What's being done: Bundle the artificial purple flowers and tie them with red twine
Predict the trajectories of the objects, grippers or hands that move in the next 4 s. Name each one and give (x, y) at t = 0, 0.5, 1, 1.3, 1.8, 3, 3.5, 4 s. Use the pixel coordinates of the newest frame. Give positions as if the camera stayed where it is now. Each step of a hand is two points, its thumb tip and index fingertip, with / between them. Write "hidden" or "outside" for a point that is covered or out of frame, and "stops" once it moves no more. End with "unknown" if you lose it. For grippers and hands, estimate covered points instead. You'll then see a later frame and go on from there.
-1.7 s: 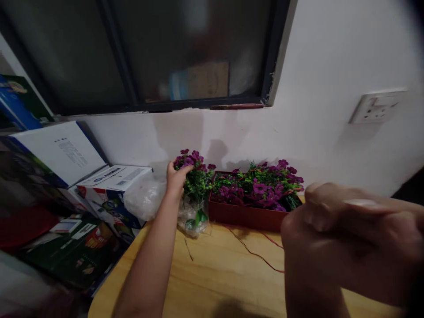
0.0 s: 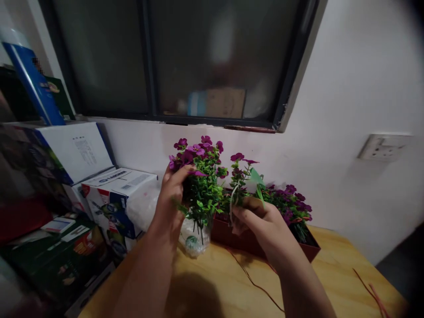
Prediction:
bunch of artificial purple flowers: (202, 178) (208, 185) (218, 186) (225, 194) (217, 188) (217, 196) (212, 190) (206, 188)
left hand: (193, 165)/(188, 162) (207, 173)/(194, 157) (216, 177)/(200, 158) (236, 183)/(223, 172) (224, 172)/(217, 176) (229, 181)/(219, 170) (220, 172)/(210, 165) (213, 167)/(204, 163)
right hand: (233, 206)/(235, 216) (266, 197)/(267, 196) (239, 207)/(235, 205) (238, 210)/(235, 214) (240, 209)/(238, 219) (241, 210)/(240, 206) (260, 208)/(266, 205) (255, 205)/(257, 199)

